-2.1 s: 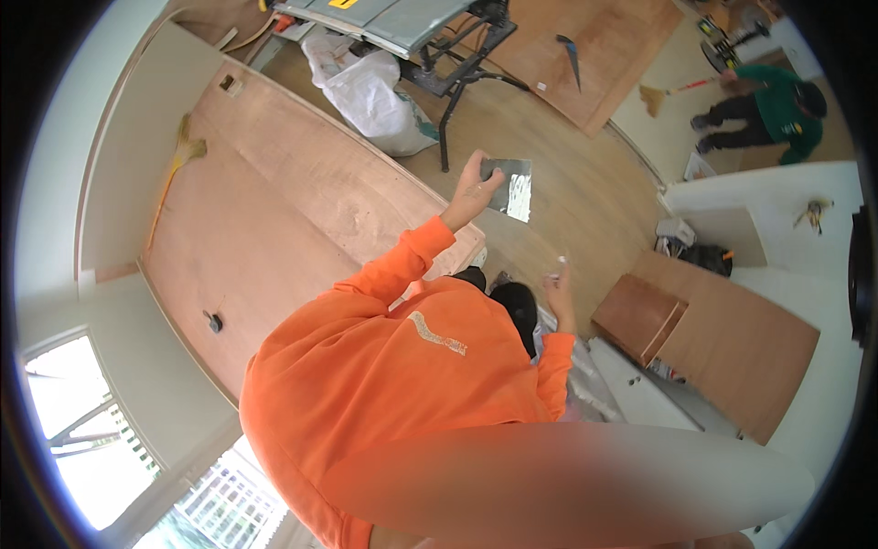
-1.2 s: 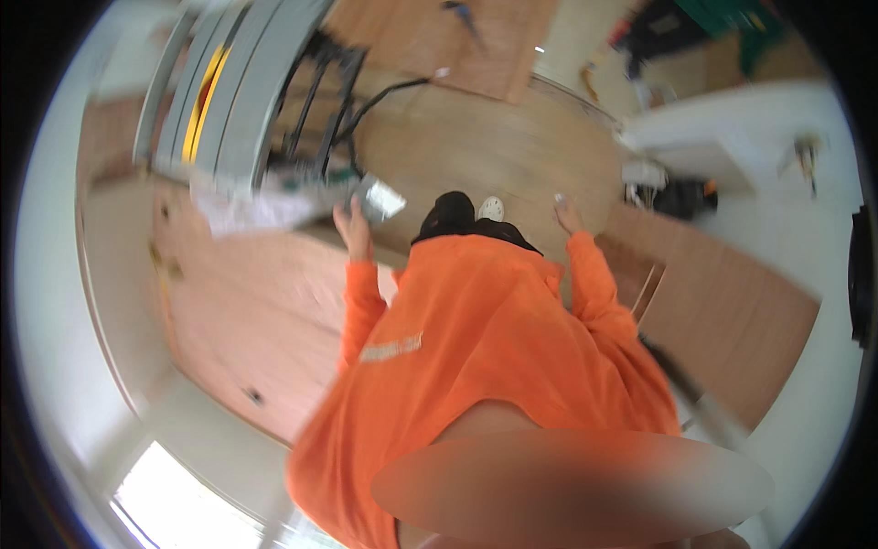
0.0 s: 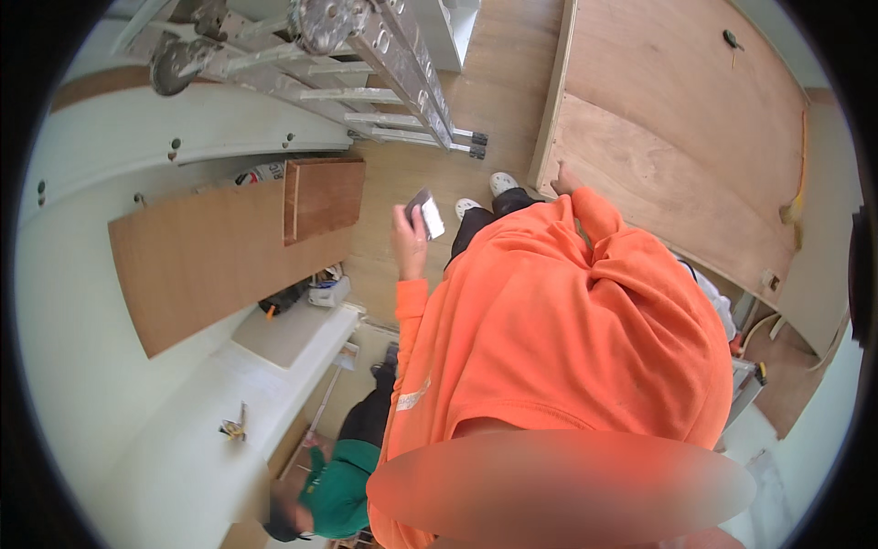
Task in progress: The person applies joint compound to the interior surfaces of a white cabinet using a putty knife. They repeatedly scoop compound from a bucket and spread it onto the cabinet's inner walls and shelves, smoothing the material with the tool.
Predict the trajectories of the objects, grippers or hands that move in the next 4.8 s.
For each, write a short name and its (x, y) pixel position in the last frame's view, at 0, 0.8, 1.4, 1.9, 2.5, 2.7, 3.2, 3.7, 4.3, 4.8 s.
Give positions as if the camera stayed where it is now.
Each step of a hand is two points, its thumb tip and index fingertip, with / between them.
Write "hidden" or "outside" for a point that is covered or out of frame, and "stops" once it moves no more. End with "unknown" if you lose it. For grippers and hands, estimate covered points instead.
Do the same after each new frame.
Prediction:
flat metal scraper blade: (425, 215) (497, 21) outside (473, 6) (528, 44) (529, 51) (536, 46) (522, 36) (516, 27) (517, 28)
left hand: (416, 209)/(410, 212) (489, 11)/(481, 18) outside (460, 8)/(458, 16) (518, 47)/(516, 50) (522, 55)/(522, 56) (528, 51)/(526, 54) (510, 37)/(510, 42) (502, 29)/(502, 33) (504, 29)/(504, 35)
right hand: (550, 179)/(558, 156) (565, 4)/outside (566, 0)/outside outside outside outside outside outside (446, 26)/(443, 13) (450, 31)/(449, 17)

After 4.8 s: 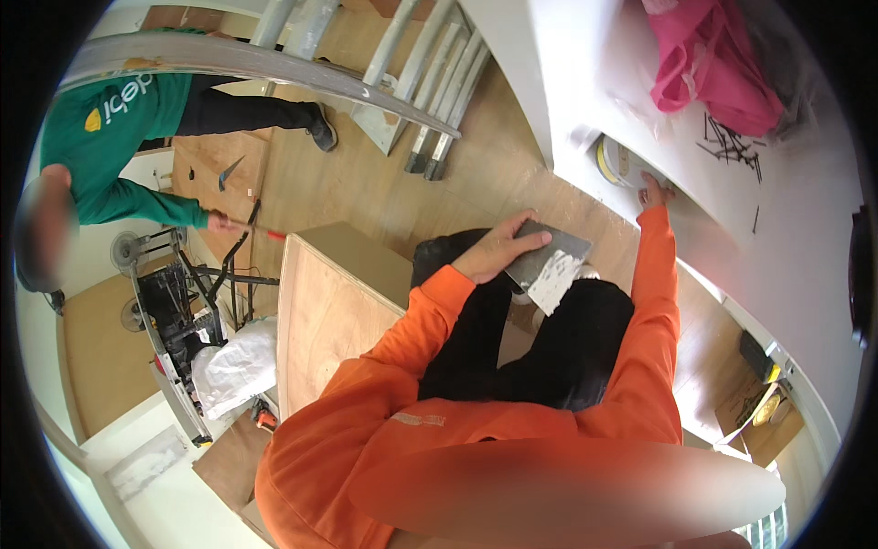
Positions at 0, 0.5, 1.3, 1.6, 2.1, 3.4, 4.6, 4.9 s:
flat metal scraper blade: (547, 264) (548, 260) (522, 287) (522, 284) (533, 292) (531, 258) (533, 283) (515, 285)
small joint compound bucket: (616, 162) (628, 191) (615, 212) (601, 217) (591, 237) (560, 291) (563, 308) (576, 272)
round white bucket lid: (628, 162) (639, 189) (616, 210) (604, 215) (592, 235) (566, 281) (574, 278) (576, 277)
left hand: (549, 236)/(544, 232) (551, 234)/(546, 234) (526, 262)/(531, 261) (526, 260)/(535, 255) (536, 268)/(545, 261) (517, 240)/(527, 236) (516, 252)/(530, 244) (506, 255)/(516, 251)
right hand: (640, 172)/(665, 184) (644, 211)/(669, 213) (602, 179)/(622, 150) (593, 173)/(613, 150) (580, 197)/(611, 157) (608, 269)/(609, 217) (591, 256)/(595, 205) (581, 254)/(590, 202)

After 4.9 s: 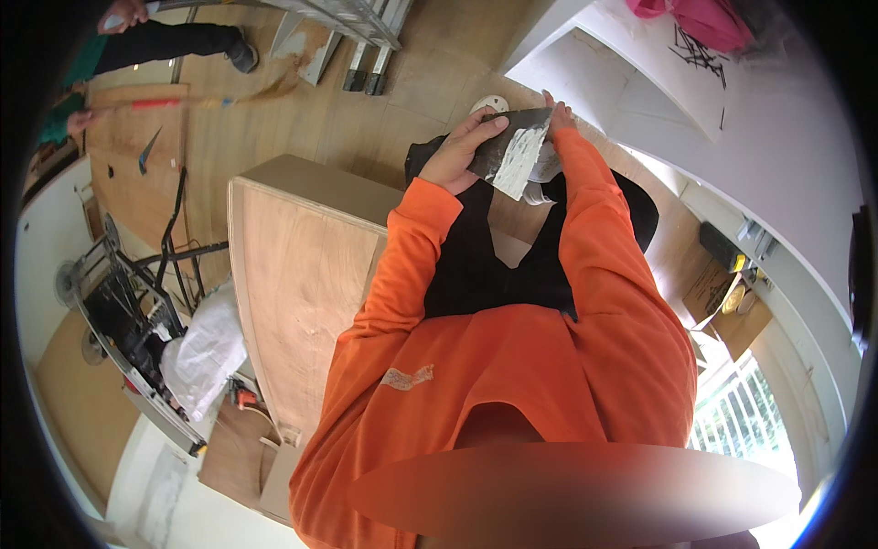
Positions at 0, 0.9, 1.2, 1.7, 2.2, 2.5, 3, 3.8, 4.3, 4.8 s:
flat metal scraper blade: (510, 150) (497, 128) (496, 130) (497, 136) (500, 154) (496, 163) (504, 161) (508, 165) (502, 161) (501, 163)
round white bucket lid: (542, 159) (555, 127) hidden hidden hidden (683, 116) stops
green-handled putty knife: hidden (550, 148) (550, 148) (550, 148) (542, 130) (534, 135) hidden hidden (546, 139) (546, 137)
left hand: (499, 119)/(505, 117) (481, 110)/(491, 109) (480, 113)/(493, 108) (484, 117)/(495, 113) (488, 127)/(493, 130) (487, 130)/(491, 135) (493, 130)/(495, 133) stops
right hand: (540, 141)/(545, 91) (580, 135)/(602, 98) (691, 118)/(712, 93) (659, 102)/(680, 75) (535, 150)/(533, 143) (531, 146)/(536, 142) (541, 164)/(541, 165) (539, 163)/(537, 159) (540, 163)/(540, 153) (542, 151)/(543, 148)

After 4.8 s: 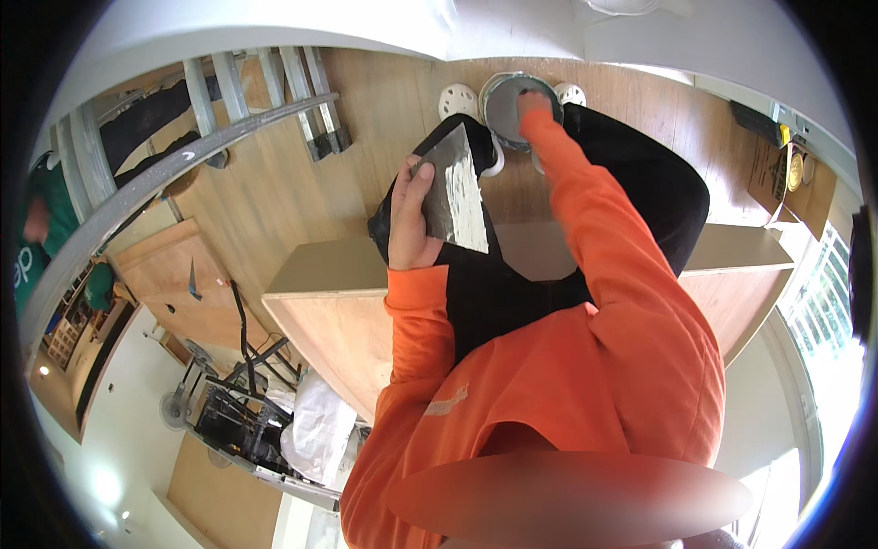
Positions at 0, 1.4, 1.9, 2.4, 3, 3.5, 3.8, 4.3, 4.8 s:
flat metal scraper blade: (451, 191) (453, 188) (454, 185) (465, 95) (464, 102) (465, 94) (469, 92) (492, 98) (512, 94)
green-handled putty knife: (523, 96) (520, 117) (517, 112) (538, 108) (574, 120) (577, 130) (580, 126) (584, 114) (581, 115)
left hand: (422, 164)/(429, 156) (422, 166)/(428, 162) (423, 166)/(427, 162) (433, 87)/(427, 86) (442, 91)/(437, 92) (450, 74)/(440, 77) (452, 71)/(440, 71) (476, 76)/(472, 75) (497, 69)/(496, 73)
right hand: (527, 113)/(527, 108) (523, 127)/(528, 124) (510, 113)/(510, 113) (541, 120)/(545, 106) (595, 125)/(588, 113) (606, 138)/(590, 117) (611, 135)/(599, 99) (612, 130)/(609, 90) (601, 128)/(599, 89)

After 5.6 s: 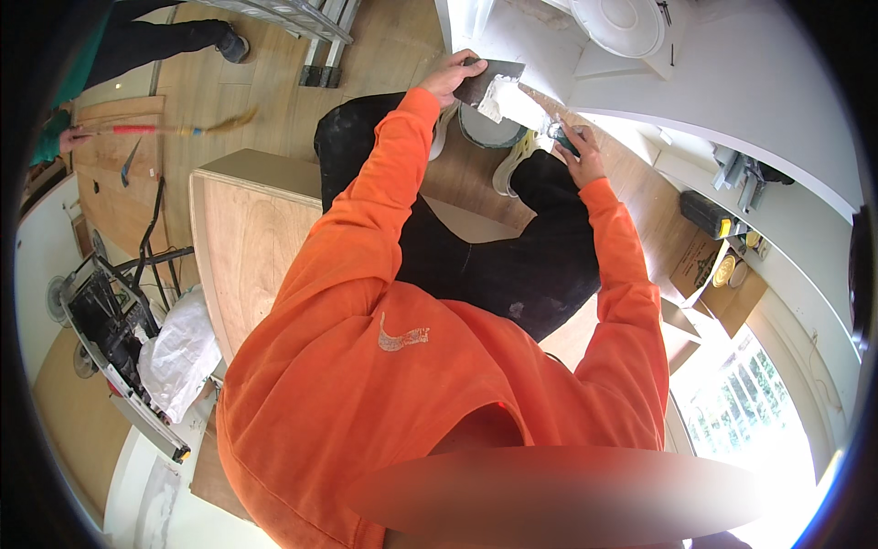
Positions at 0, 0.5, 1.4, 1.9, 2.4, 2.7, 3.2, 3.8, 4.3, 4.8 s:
flat metal scraper blade: (488, 86) (486, 84) (494, 86) (479, 73) (461, 63) (467, 58) (474, 51) (471, 42) (474, 45) (477, 49)
round white bucket lid: (619, 21) (619, 21) (619, 21) (619, 21) (619, 21) (619, 21) (619, 21) (612, 66) (501, 109) (498, 112)
green-handled putty knife: (546, 126) (555, 117) (540, 134) (564, 145) (517, 128) (510, 122) (495, 111) (495, 111) hidden hidden
left hand: (485, 61)/(484, 65) (480, 60)/(478, 64) (492, 58)/(493, 63) (475, 47)/(475, 50) (457, 35)/(451, 36) (456, 29)/(456, 34) (460, 24)/(461, 25) (456, 15)/(459, 19) (460, 17)/(462, 23) (462, 19)/(467, 20)
right hand: (558, 149)/(559, 122) (555, 138)/(562, 114) (560, 144)/(540, 144) (590, 163)/(573, 153) (515, 142)/(525, 129) (483, 125)/(489, 124) (541, 95)/(556, 96) (614, 116)/(654, 119) (483, 136)/(466, 116) (514, 118)/(538, 105)

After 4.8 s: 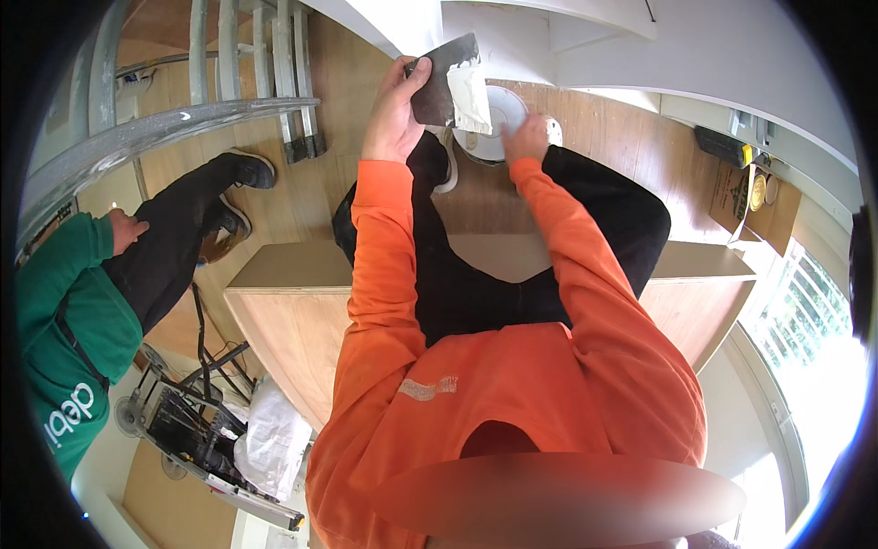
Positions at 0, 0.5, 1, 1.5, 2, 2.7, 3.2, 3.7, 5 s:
flat metal scraper blade: (451, 85) (454, 84) (447, 88) (456, 97) (456, 116) (467, 124) (477, 113) (475, 99) (460, 71)
small joint compound bucket: (492, 128) (492, 128) (492, 128) (492, 128) (492, 128) (492, 128) (492, 128) (489, 129) (493, 8)
round white bucket lid: (494, 122) (494, 127) (493, 128) (493, 132) (498, 133) (498, 134) (497, 128) (489, 128) (495, 4)
left hand: (421, 59)/(427, 56) (427, 59)/(431, 59) (415, 63)/(420, 62) (421, 69)/(423, 68) (422, 81)/(425, 75) (435, 88)/(438, 84) (453, 78)/(451, 80) (455, 68)/(454, 67) (437, 48)/(441, 44)
right hand: (512, 122)/(531, 102) (533, 144)/(557, 126) (488, 126)/(517, 102) (483, 126)/(511, 106) (466, 103)/(479, 79) (450, 125)/(456, 94) (474, 128)/(498, 102) (499, 107)/(535, 89) (477, 52)/(527, 45)

